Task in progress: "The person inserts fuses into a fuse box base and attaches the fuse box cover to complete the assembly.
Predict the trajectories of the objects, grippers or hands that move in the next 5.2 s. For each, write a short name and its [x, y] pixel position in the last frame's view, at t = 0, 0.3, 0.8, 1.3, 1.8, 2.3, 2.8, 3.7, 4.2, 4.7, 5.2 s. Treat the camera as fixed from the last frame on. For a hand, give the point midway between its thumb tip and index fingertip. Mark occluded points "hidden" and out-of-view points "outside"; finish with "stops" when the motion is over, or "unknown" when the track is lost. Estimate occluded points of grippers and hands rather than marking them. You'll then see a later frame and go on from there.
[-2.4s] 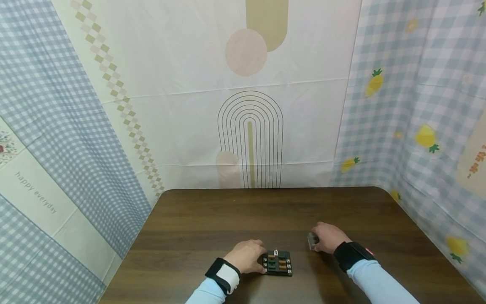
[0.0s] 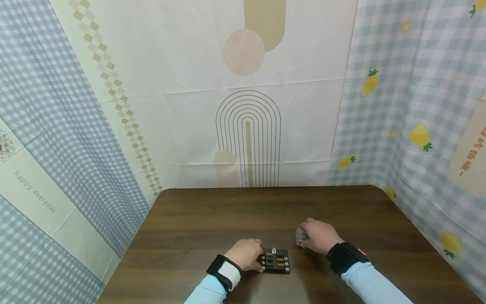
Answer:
clear plastic fuse box cover: [301, 236] [300, 237] [295, 238] [289, 241] [285, 244] [281, 248] [276, 253] [270, 260] stops
right hand: [304, 238] [302, 238] [297, 240] [291, 242] [288, 246] [284, 252] [279, 256] [274, 262] stops

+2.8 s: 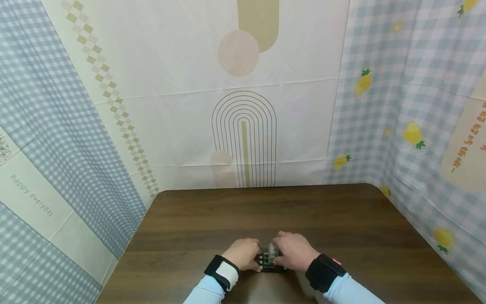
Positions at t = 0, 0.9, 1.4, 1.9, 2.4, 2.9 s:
clear plastic fuse box cover: [273, 253] [267, 259] stops
right hand: [276, 255] [271, 261] stops

